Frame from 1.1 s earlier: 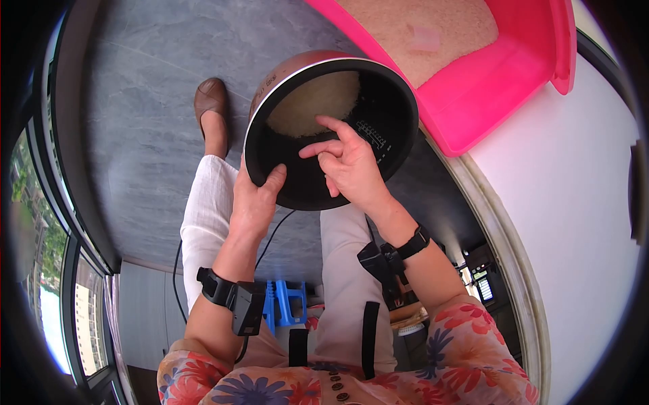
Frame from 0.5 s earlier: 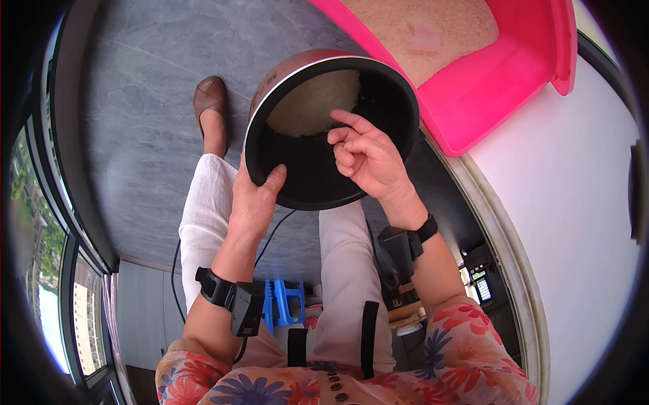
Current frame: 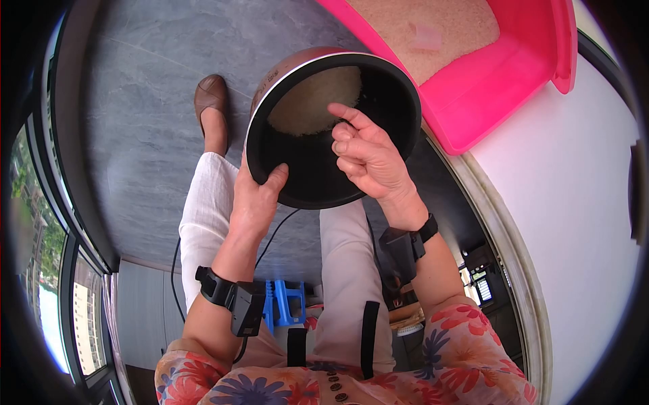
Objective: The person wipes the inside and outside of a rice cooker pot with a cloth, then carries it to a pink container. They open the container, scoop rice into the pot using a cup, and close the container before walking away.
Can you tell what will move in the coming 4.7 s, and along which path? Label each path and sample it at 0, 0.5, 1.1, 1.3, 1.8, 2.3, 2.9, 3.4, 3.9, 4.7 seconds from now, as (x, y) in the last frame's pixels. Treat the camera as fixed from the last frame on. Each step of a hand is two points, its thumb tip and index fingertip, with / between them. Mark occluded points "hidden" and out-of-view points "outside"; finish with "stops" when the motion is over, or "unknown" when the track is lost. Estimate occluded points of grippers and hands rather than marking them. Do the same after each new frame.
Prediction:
rice cooker pot with rice: (331, 127) (333, 127) (330, 129) (332, 130) (334, 127) (333, 128) (334, 132) (325, 131) (312, 141) (332, 179)
pink container lid: (565, 43) (565, 43) (565, 43) (565, 43) (565, 43) (565, 43) (565, 43) (538, 1) (566, 24) (507, 40)
left hand: (286, 161)/(276, 142) (280, 179)/(268, 140) (276, 180)/(270, 144) (274, 179)/(266, 140) (275, 181)/(253, 135) (274, 181)/(251, 135) (271, 180)/(267, 143) (273, 178)/(278, 154) (259, 207)/(260, 176) (277, 268)/(270, 228)
right hand: (343, 151)/(332, 109) (315, 161)/(313, 143) (419, 100)/(406, 98) (521, 92)/(515, 93) (409, 139)/(422, 140) (382, 135)/(377, 131) unknown

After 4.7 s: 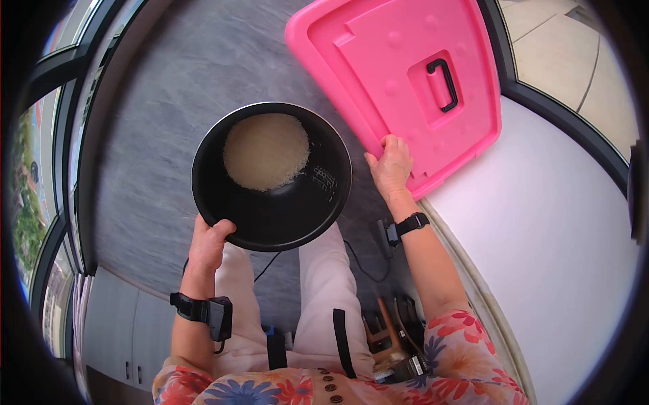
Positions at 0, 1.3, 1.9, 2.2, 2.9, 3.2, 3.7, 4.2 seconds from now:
rice cooker pot with rice: (272, 176) (423, 381) (339, 386) (364, 383) (413, 365) (425, 354) (431, 344) (453, 338)
pink container lid: (406, 86) (456, 118) (456, 118) (456, 118) (456, 118) hidden hidden hidden
left hand: (232, 225)/(233, 203) outside/(329, 400) (283, 404)/(288, 391) (324, 404)/(327, 395) (413, 371)/(412, 366) (430, 358)/(430, 351) (437, 347)/(436, 343) (456, 338)/(455, 336)
right hand: (370, 158)/(384, 143) (392, 350)/(395, 342) (336, 368)/(339, 361) (336, 371)/(337, 365) (331, 366)/(330, 362) (343, 367)/(341, 363) (362, 361)/(361, 359) (406, 351)/(405, 349)

